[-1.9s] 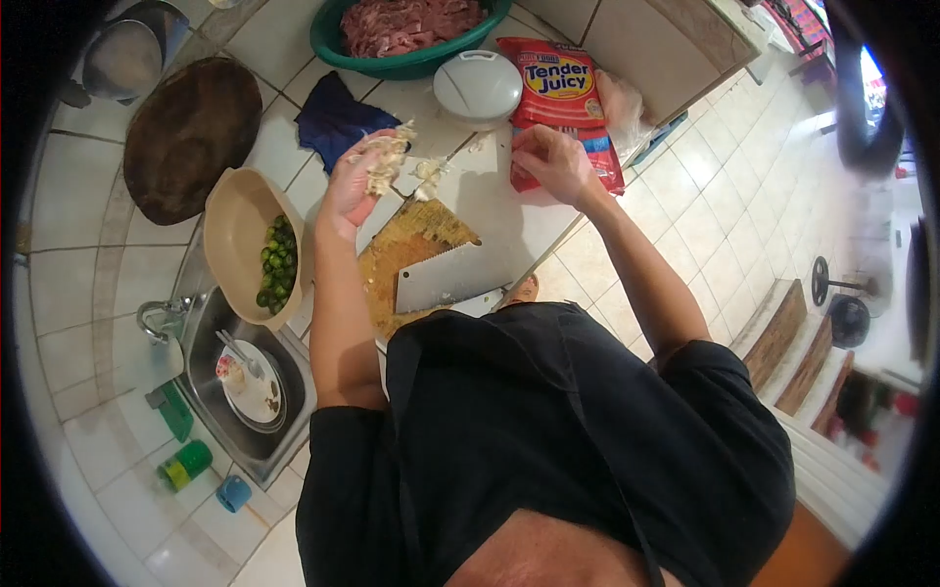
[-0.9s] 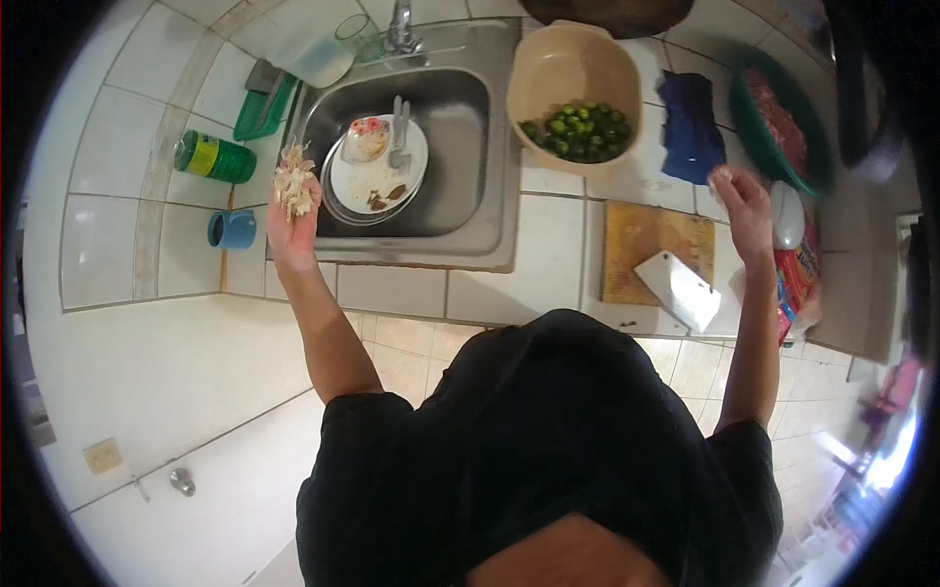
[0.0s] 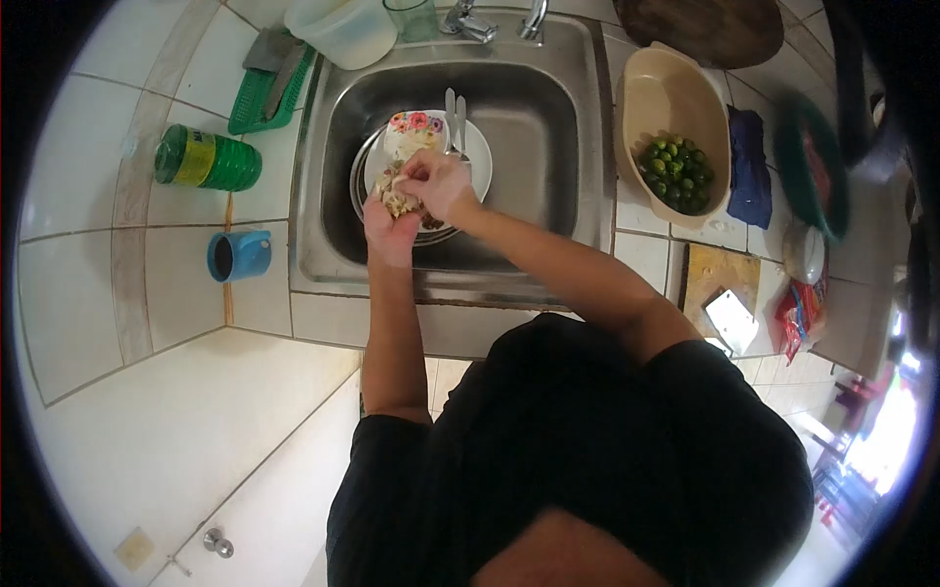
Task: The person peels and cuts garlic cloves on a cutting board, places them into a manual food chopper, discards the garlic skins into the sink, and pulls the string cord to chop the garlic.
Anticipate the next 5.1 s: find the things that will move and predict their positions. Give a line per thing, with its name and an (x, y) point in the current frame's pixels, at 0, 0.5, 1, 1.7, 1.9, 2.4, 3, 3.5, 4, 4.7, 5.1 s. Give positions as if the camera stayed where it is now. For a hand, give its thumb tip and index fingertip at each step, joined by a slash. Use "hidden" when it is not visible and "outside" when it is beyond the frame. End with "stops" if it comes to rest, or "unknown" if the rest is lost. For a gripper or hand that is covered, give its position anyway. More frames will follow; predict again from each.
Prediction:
handful of garlic skins: (395, 192) (383, 184) (354, 179) (363, 196) (364, 197) (403, 202) (400, 213) stops
dirty white plate: (438, 164) (438, 164) (438, 164) (427, 173) (434, 176) (472, 136) (474, 135) (473, 140) (475, 142) (458, 158) (444, 163)
small floral bowl: (414, 135) (414, 135) (414, 135) (413, 139) (415, 143) (451, 102) (454, 100) (454, 104) (457, 109) (441, 125) (424, 135)
metal fork: (461, 128) (461, 128) (461, 128) (462, 142) (464, 142) (501, 107) (505, 108) (504, 115) (506, 117) (486, 133) (468, 138)
metal spoon: (451, 125) (451, 125) (451, 125) (451, 140) (453, 141) (493, 107) (497, 108) (496, 114) (498, 118) (478, 131) (461, 138)
left hand: (389, 175)/(404, 160) (376, 180)/(399, 166) (336, 147)/(349, 157) (363, 169)/(340, 191) (361, 165)/(336, 187) (399, 191)/(393, 187) (386, 175)/(380, 169) (412, 160)/(394, 151) (390, 172)/(390, 167) (387, 173)/(371, 157) (377, 178)/(357, 163)
right hand: (398, 187)/(404, 176) (392, 206)/(395, 201) (420, 192)/(419, 182) (486, 160)/(491, 160) (490, 158)/(493, 158) (537, 120)/(539, 115) (539, 123)/(543, 119) (536, 128)/(540, 123) (540, 131)/(544, 127) (519, 147)/(519, 146) (502, 151)/(507, 146)

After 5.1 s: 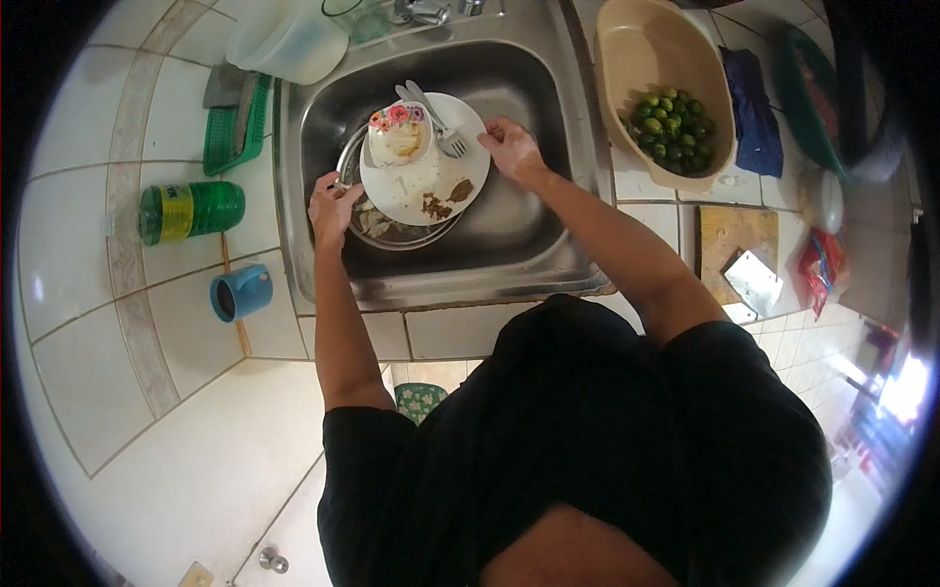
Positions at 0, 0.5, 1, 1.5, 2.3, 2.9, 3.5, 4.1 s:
left hand: (359, 188)/(337, 176) (348, 186)/(346, 185) (349, 168)/(371, 163) (334, 183)/(362, 176) (336, 199)/(324, 186) (341, 195)/(332, 183) (510, 168)/(493, 130) (738, 187)/(735, 177)
right hand: (481, 135)/(487, 128) (483, 137)/(495, 125) (389, 190)/(391, 164) (366, 184)/(359, 171) (345, 181)/(337, 180) (354, 197)/(348, 186) (801, 225)/(799, 220) (788, 157)/(784, 159)

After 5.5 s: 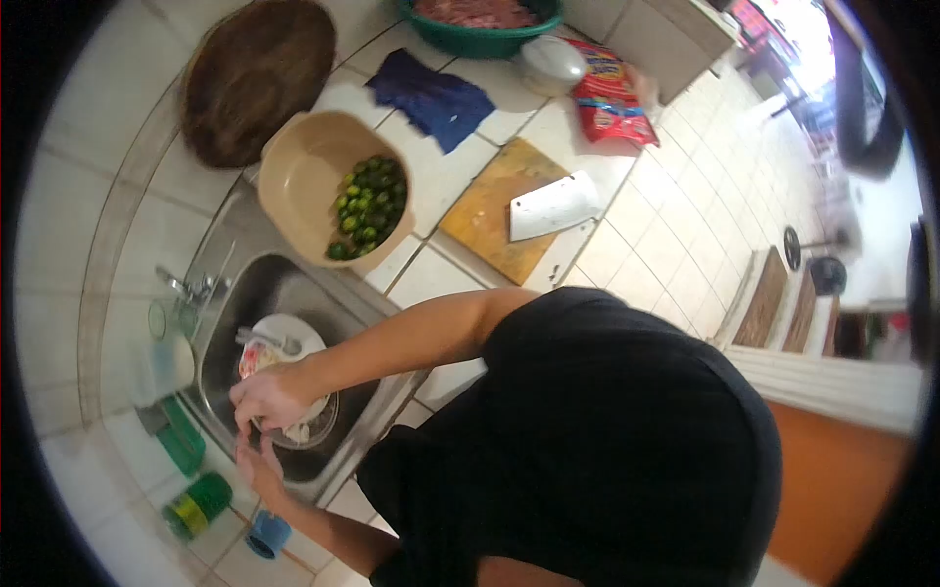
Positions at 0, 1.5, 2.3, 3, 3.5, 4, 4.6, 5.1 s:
gray-lidded pull-cord food chopper: (551, 65) (541, 97) (549, 100) stops
left hand: (260, 440)/(242, 426) (551, 118)/(565, 63) (566, 118)/(578, 66) stops
right hand: (263, 431)/(252, 432) (627, 146)/(630, 134) (691, 236)/(698, 238) (627, 153)/(633, 150) (635, 169)/(637, 167) (648, 194)/(646, 195) (684, 265)/(683, 269) (683, 248)/(681, 256)

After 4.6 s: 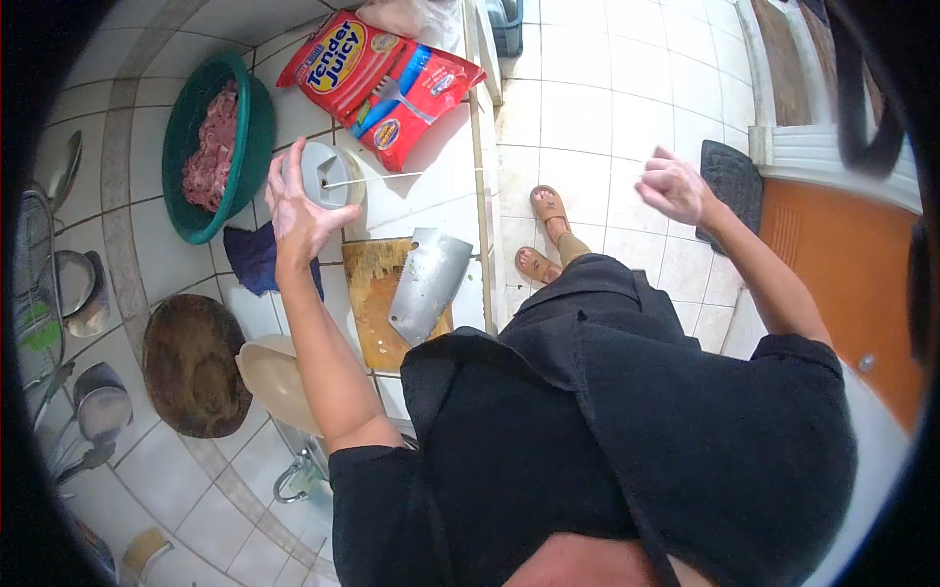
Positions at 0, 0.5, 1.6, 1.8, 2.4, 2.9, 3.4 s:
gray-lidded pull-cord food chopper: (331, 178) (329, 175) (331, 174) (332, 177) (328, 179) (339, 166) (302, 156)
left hand: (350, 210)/(304, 140) (351, 209)/(304, 136) (354, 210)/(304, 135) (353, 209)/(305, 137) (350, 214)/(304, 142) (358, 208)/(322, 122) (341, 172)/(271, 140)
right hand: (638, 191)/(642, 192) (618, 184)/(624, 191) (496, 184)/(489, 175) (401, 201)/(399, 191) (502, 171)/(501, 167) (385, 181)/(389, 169) (337, 181)/(333, 182)

